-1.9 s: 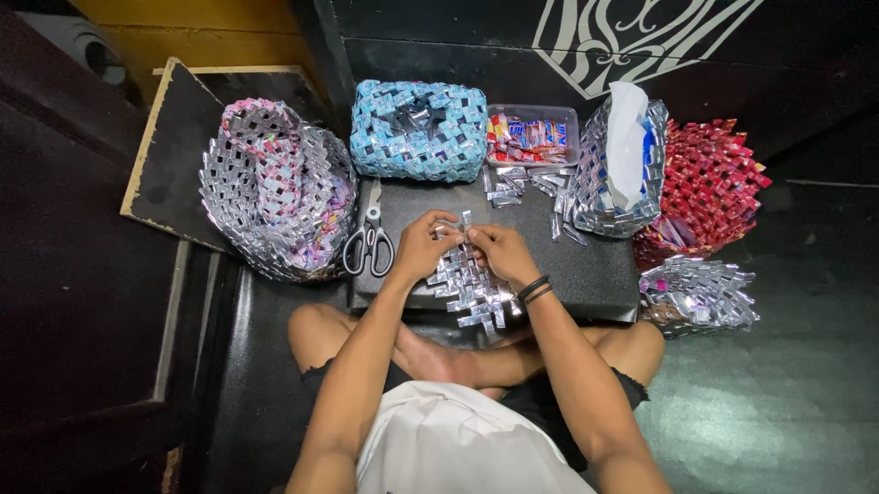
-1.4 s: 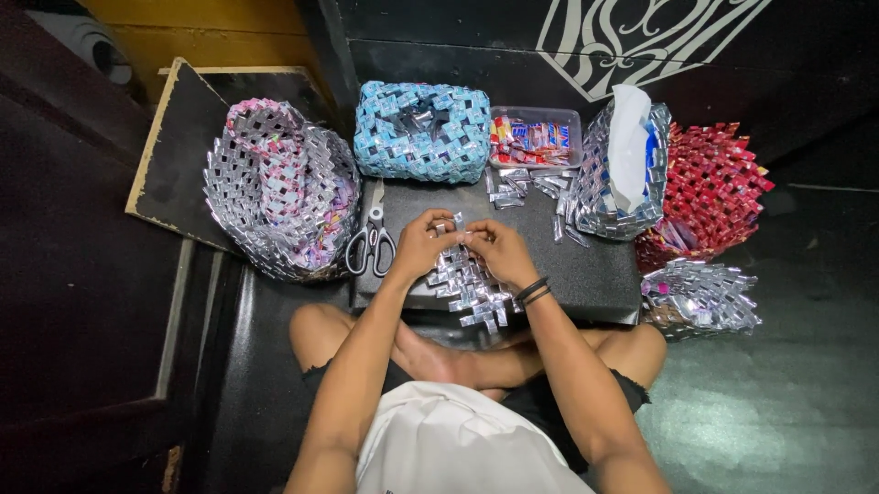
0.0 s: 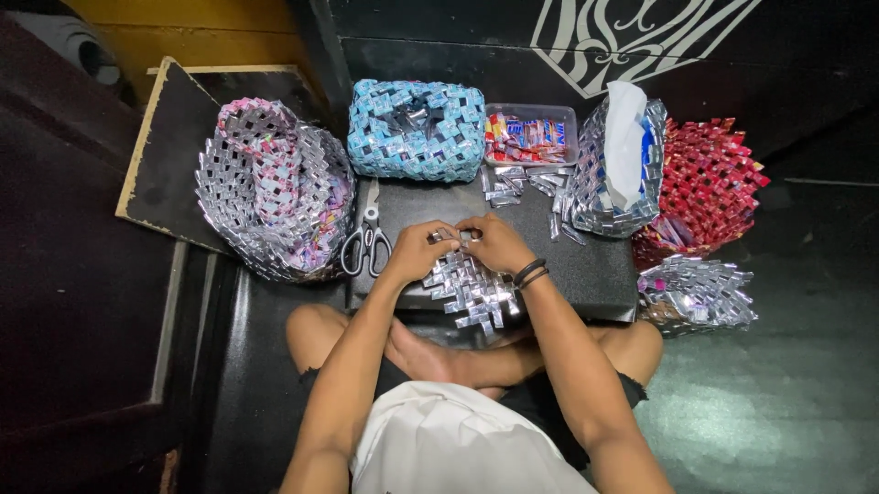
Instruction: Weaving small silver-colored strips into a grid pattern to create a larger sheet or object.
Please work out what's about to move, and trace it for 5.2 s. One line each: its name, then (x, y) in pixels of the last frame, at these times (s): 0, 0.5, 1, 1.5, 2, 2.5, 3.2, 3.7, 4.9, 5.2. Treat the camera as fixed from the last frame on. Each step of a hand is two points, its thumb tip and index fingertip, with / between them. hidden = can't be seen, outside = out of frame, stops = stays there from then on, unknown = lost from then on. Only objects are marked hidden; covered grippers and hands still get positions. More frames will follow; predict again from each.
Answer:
left hand: (456, 248)/(457, 236) (454, 244)/(451, 236) (453, 239)/(453, 234) stops

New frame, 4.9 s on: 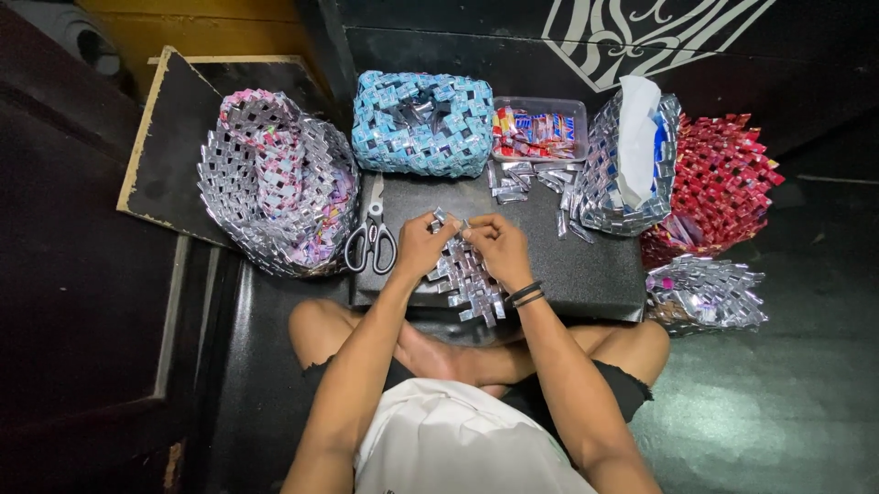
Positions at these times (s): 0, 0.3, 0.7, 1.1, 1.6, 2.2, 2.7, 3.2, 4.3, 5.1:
silver wrapper strip: hidden hidden hidden hidden hidden hidden hidden (500, 203) (474, 209) (459, 219)
left hand: (456, 226)/(455, 226) (457, 231)/(455, 231) (459, 233)/(456, 233) (462, 240)/(451, 243) (462, 246)/(454, 239) (466, 229)/(453, 216) (464, 237)/(454, 228) (462, 241)/(455, 232) (464, 232)/(453, 235) (468, 237)/(455, 215)
right hand: (468, 237)/(472, 225) (466, 241)/(477, 226) (470, 239)/(475, 226) (467, 243)/(474, 224) (468, 234)/(466, 232) (470, 228)/(468, 227) (479, 220)/(478, 216) (505, 210)/(506, 205) (491, 202)/(480, 201) (470, 219)/(464, 214)

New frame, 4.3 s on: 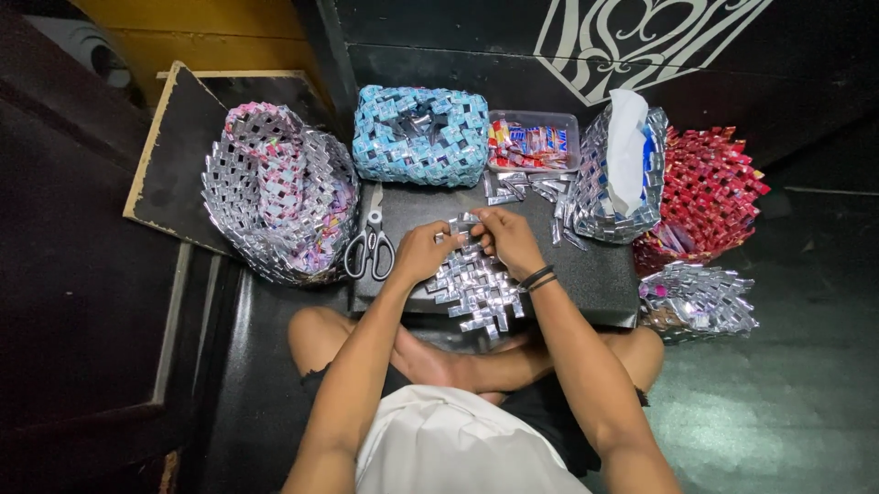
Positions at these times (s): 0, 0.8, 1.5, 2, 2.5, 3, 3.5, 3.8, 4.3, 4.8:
woven silver strip sheet: (474, 284) (470, 290) (468, 289) (465, 289) (464, 287) (478, 266) stops
silver wrapper strip: (470, 220) (455, 230) (462, 232) (460, 229) (450, 213) (465, 211) (488, 249) (499, 265) (499, 267) (498, 273)
left hand: (460, 242)/(449, 245) (464, 247)/(451, 226) (461, 249)/(450, 242) (456, 239)/(447, 242) (451, 224)/(443, 220) (467, 225)/(459, 209) (489, 261)/(481, 242) (503, 277)/(495, 253) (487, 262)/(482, 240) (487, 259)/(476, 242)
right hand: (486, 213)/(475, 212) (466, 229)/(460, 224) (466, 245)/(463, 243) (466, 242)/(462, 241) (464, 244)/(460, 246) (487, 225)/(492, 196) (498, 255)/(506, 238) (489, 278)/(504, 269) (521, 257)/(515, 274) (520, 262)/(510, 279)

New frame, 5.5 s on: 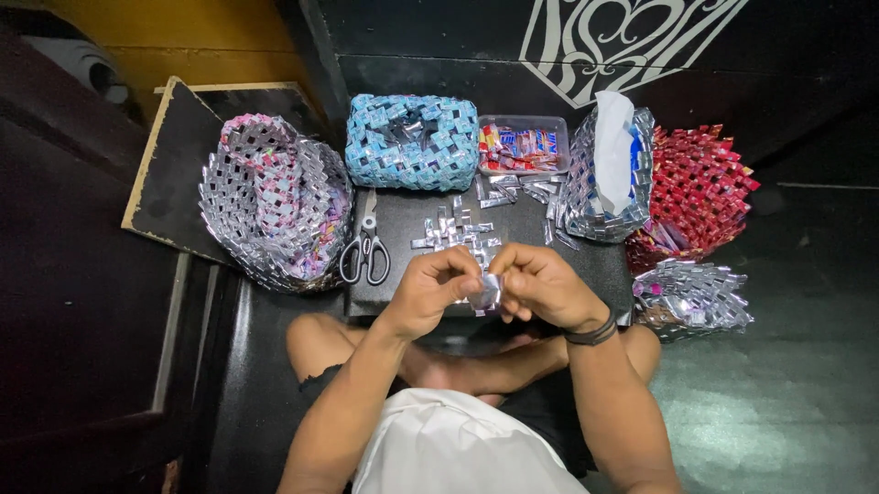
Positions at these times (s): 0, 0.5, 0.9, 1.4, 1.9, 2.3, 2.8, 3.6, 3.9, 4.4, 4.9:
silver wrapper strip: (488, 288) (493, 274) (481, 235) (488, 242) (499, 256) (505, 268) (510, 272) (505, 252) (511, 259) (512, 259) (522, 262)
left hand: (484, 283)/(482, 286) (493, 285)/(488, 278) (474, 244)/(473, 240) (485, 253)/(483, 252) (493, 268)/(492, 273) (501, 278)/(501, 280) (507, 285)/(504, 283) (507, 269)/(502, 264) (512, 279)/(510, 280) (513, 280)/(509, 275) (516, 289)/(503, 238)
right hand: (508, 277)/(496, 281) (490, 270)/(497, 270) (488, 250)/(488, 244) (494, 251)/(498, 256) (506, 267)/(507, 274) (511, 280)/(513, 283) (512, 282)/(519, 285) (513, 271)/(516, 266) (524, 269)/(526, 272) (527, 267)/(523, 272) (537, 268)/(533, 279)

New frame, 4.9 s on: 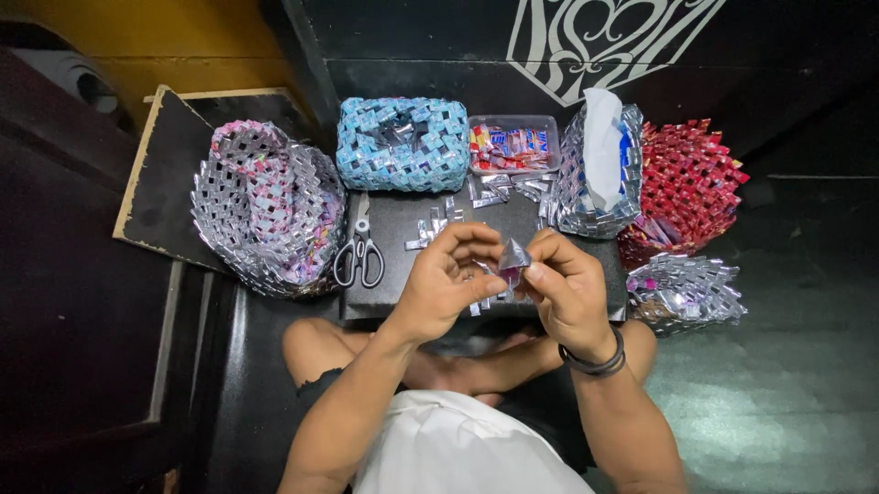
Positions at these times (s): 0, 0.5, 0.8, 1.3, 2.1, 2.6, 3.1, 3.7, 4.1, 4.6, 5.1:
silver wrapper strip: (512, 259) (515, 272) (507, 293) (510, 264) (492, 255) (499, 259) (498, 263) (489, 255) (480, 229) (471, 220) (461, 212)
left hand: (507, 286)/(494, 236) (495, 279)/(487, 243) (493, 284)/(469, 259) (501, 273)/(504, 254) (497, 266)/(495, 241) (487, 260)/(491, 254) (491, 260)/(499, 259) (483, 259)/(490, 259) (472, 230)/(475, 232) (455, 225)/(454, 217) (446, 214)/(449, 200)
right hand: (527, 265)/(524, 276) (541, 270)/(531, 279) (527, 289)/(532, 302) (519, 270)/(521, 273) (511, 265)/(511, 253) (513, 260)/(507, 255) (509, 259)/(501, 262) (492, 255)/(487, 254) (492, 223)/(493, 233) (483, 225)/(479, 217) (476, 215)/(474, 205)

